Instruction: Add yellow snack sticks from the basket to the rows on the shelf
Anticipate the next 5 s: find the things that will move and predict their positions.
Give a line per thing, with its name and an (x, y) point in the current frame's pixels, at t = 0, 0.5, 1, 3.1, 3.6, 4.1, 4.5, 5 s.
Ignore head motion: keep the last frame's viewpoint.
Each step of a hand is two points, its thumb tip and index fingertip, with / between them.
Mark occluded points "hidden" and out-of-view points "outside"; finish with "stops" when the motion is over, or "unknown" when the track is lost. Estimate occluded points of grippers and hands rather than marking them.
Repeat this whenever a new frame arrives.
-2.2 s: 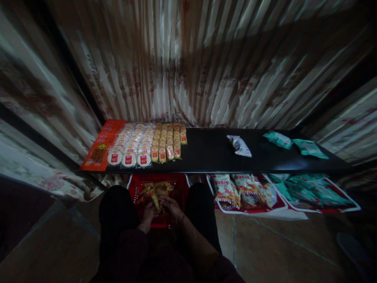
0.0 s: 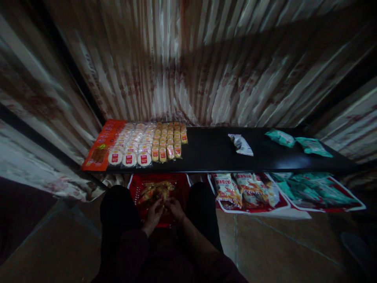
left hand: (163, 208)/(162, 200) (163, 214)/(165, 208) (164, 212)/(165, 206) unknown
right hand: (164, 201)/(167, 202) (163, 210)/(164, 210) (166, 211)/(166, 211) (162, 206)/(165, 209) (162, 197)/(159, 198) (161, 197)/(161, 197) (161, 195)/(162, 194) (161, 196)/(163, 194)

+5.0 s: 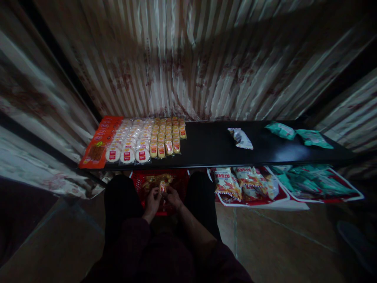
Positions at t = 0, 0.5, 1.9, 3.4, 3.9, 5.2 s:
yellow wrapped snack stick: (163, 189) (164, 184) (190, 150) (186, 136) stops
left hand: (161, 193)/(159, 190) (163, 189)/(162, 188) (186, 163)/(187, 154) (191, 147)/(189, 141) stops
right hand: (160, 192)/(163, 190) (166, 189)/(165, 185) (194, 153)/(193, 151) (190, 140)/(188, 140) (188, 138)/(187, 138) (187, 137)/(186, 135)

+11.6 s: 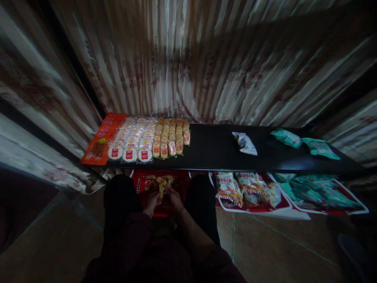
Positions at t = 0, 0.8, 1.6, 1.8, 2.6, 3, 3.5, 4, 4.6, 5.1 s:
yellow wrapped snack stick: (161, 190) (160, 191) (158, 191) (158, 191) (162, 188) (166, 187) (165, 188) (169, 187) (178, 179) (188, 166)
left hand: (161, 192)/(161, 191) (156, 193)/(157, 190) (157, 197)/(158, 191) (158, 196)/(159, 191) (161, 192)/(160, 188) (162, 192)/(162, 188) (162, 191)/(161, 190) (166, 191)/(166, 191) (173, 188)/(176, 186) (181, 176)/(186, 173)

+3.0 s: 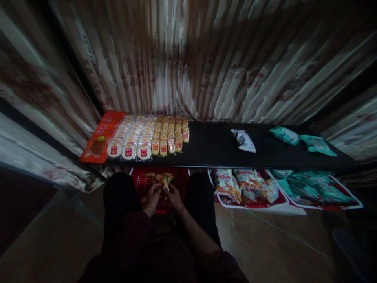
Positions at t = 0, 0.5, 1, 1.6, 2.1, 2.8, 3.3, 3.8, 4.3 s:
yellow wrapped snack stick: (166, 184) (164, 185) (168, 184) (178, 176) (187, 163) (193, 149) (192, 144) (190, 141) (189, 140)
left hand: (161, 189)/(161, 186) (162, 188)/(161, 187) (166, 188)/(166, 188) (173, 185)/(176, 183) (180, 173)/(186, 170) (186, 161)/(192, 155) (188, 162)/(192, 150) (189, 157)/(191, 148) (190, 156)/(191, 144)
right hand: (164, 187)/(164, 184) (165, 188)/(165, 185) (169, 187)/(168, 183) (177, 182)/(179, 176) (187, 169)/(188, 164) (194, 153)/(193, 150) (194, 148)/(193, 146) (192, 144)/(192, 143) (191, 142)/(190, 141)

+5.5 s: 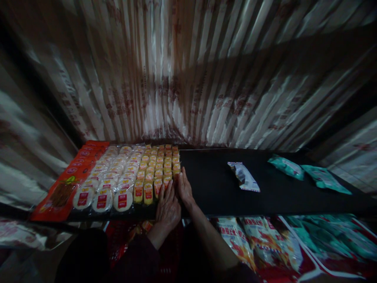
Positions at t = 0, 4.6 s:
left hand: (181, 201)/(183, 187) (144, 254)/(148, 247)
right hand: (181, 173)/(182, 167) (149, 250)/(149, 245)

